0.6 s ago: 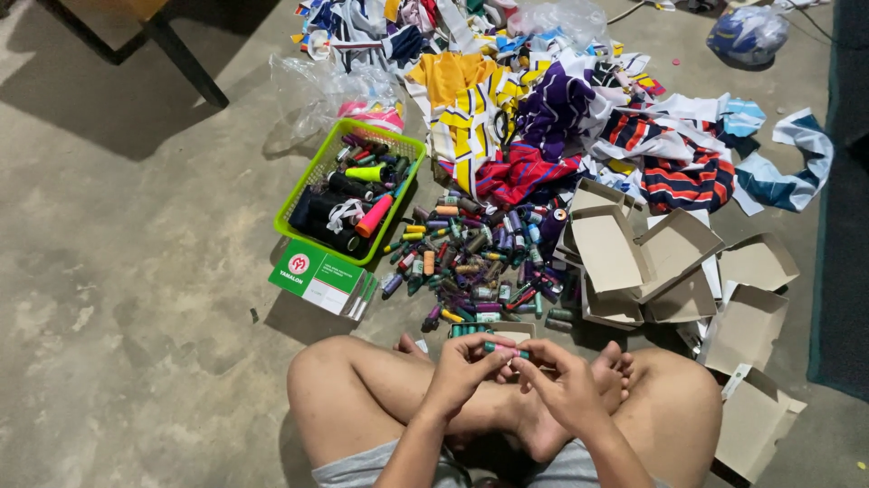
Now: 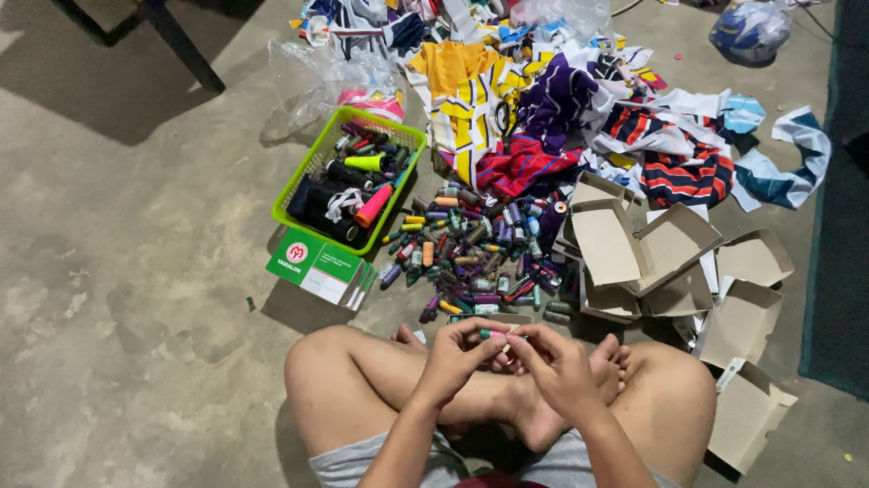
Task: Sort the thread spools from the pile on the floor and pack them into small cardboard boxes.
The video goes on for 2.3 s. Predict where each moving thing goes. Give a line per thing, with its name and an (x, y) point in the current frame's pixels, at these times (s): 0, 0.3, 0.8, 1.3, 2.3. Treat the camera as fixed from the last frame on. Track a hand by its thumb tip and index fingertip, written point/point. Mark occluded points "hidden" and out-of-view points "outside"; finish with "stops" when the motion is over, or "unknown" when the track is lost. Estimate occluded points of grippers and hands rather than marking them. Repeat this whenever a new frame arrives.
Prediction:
pink thread spool with teal core: (500, 336) (501, 337) (503, 338) (501, 341) (525, 321)
left hand: (507, 339)/(512, 330) (505, 339)/(511, 331) (504, 341)/(510, 331) (502, 342)/(506, 335) (465, 308)/(473, 305)
right hand: (512, 343)/(508, 338) (514, 348)/(509, 343) (510, 352)/(511, 338) (507, 354)/(507, 343) (519, 322)/(523, 318)

